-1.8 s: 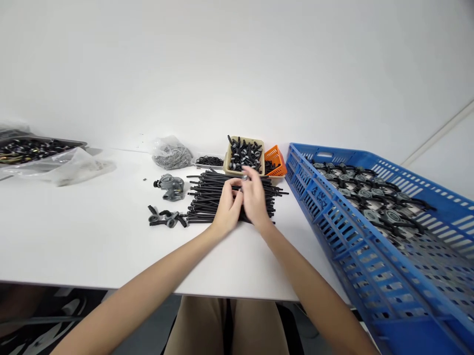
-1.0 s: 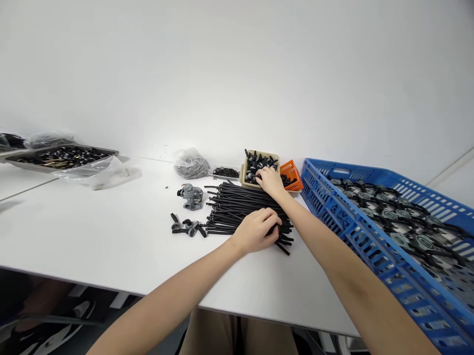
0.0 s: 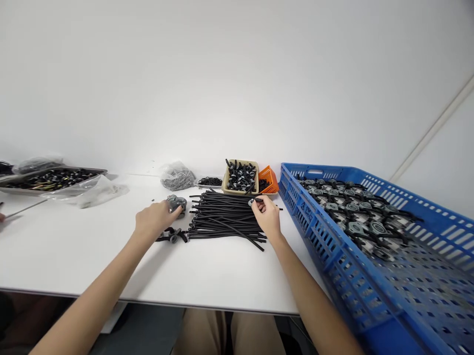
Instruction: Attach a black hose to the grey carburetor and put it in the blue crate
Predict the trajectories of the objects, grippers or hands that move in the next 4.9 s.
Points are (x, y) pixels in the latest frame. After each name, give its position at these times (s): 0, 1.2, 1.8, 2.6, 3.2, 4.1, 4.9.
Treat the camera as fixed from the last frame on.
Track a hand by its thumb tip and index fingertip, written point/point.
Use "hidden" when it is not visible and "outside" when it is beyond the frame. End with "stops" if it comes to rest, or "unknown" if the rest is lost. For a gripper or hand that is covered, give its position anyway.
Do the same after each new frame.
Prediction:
grey carburetor: (176, 206) (231, 245) (235, 239) stops
metal cap with short black hose: (256, 201) (251, 204) (245, 210) (245, 215) (242, 215) (239, 216) (238, 214)
left hand: (184, 207)/(171, 214) (240, 231)/(226, 233) (243, 238)/(243, 221) (240, 233)/(239, 222) (239, 233)/(237, 216) (237, 233)/(232, 210) (235, 234)/(233, 209)
right hand: (255, 202)/(255, 202) (251, 203)/(252, 205) (246, 206)/(246, 207) (243, 217)/(249, 216) (238, 219)/(235, 211) (238, 224)/(234, 220) (241, 224)/(240, 221)

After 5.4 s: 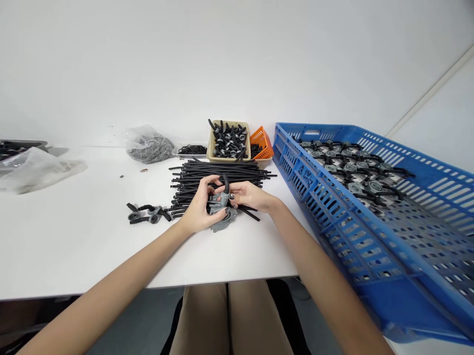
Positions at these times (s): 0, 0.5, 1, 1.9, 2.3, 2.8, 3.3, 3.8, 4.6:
right hand: (226, 200)/(216, 194) (220, 199)/(222, 192) (229, 194)/(230, 190) (228, 197)/(230, 191) (222, 199)/(217, 189) (228, 197)/(227, 189) (224, 201)/(218, 189) (227, 197)/(223, 193) (221, 195)/(222, 193)

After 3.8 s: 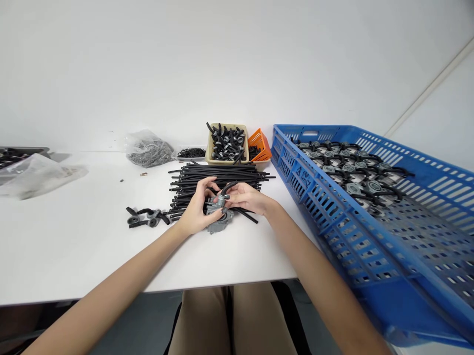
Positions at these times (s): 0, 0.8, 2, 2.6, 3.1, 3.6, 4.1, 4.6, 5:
metal cap with short black hose: (225, 190) (222, 190) (223, 190) (223, 191) (223, 189) (226, 190) (225, 190) (229, 182) (231, 181)
left hand: (223, 209)/(218, 179) (223, 208)/(218, 179) (223, 208)/(217, 178) (222, 207)/(216, 178) (222, 206)/(216, 178) (222, 207)/(215, 178) (218, 202)/(215, 177) (214, 187)/(224, 196) (213, 190)/(234, 196)
right hand: (224, 200)/(221, 196) (219, 198)/(221, 196) (219, 199)/(218, 197) (218, 198)/(216, 199) (218, 195)/(222, 193) (221, 194)/(222, 193) (214, 200)/(218, 199) (216, 188)/(223, 191) (225, 178)/(222, 187)

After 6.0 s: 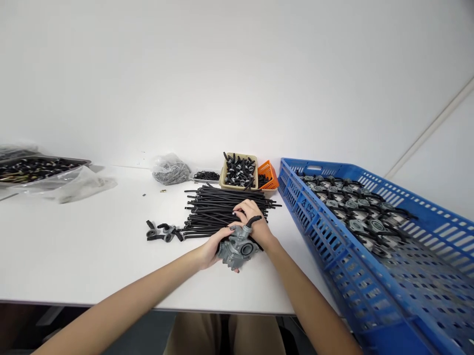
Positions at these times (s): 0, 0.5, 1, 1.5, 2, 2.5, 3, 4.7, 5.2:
grey carburetor: (238, 248) (228, 212) (216, 206) (216, 207) (225, 220) (221, 209) (238, 204) (402, 218) (416, 230)
metal cap with short black hose: (252, 223) (229, 186) (214, 181) (213, 181) (229, 193) (223, 184) (251, 180) hidden hidden
left hand: (234, 228)/(246, 227) (220, 197)/(235, 196) (208, 194)/(217, 192) (208, 196)/(216, 193) (218, 205)/(232, 200) (214, 201)/(218, 193) (218, 208)/(214, 183) unknown
right hand: (238, 210)/(235, 211) (288, 193)/(284, 181) (274, 188)/(270, 195) (262, 195)/(262, 211) (235, 208)/(232, 203) (231, 212)/(236, 190) (242, 206)/(250, 189) (403, 226)/(395, 216) (422, 221)/(410, 211)

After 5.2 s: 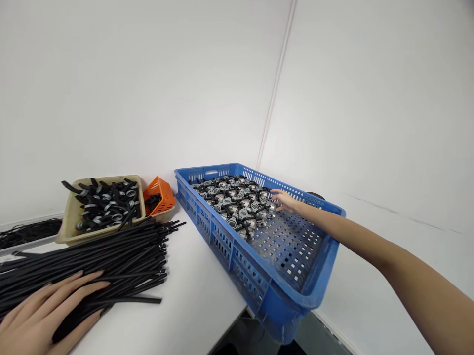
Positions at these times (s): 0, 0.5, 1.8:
right hand: (273, 197)/(268, 191) (266, 199)/(264, 196) (259, 202)/(262, 197)

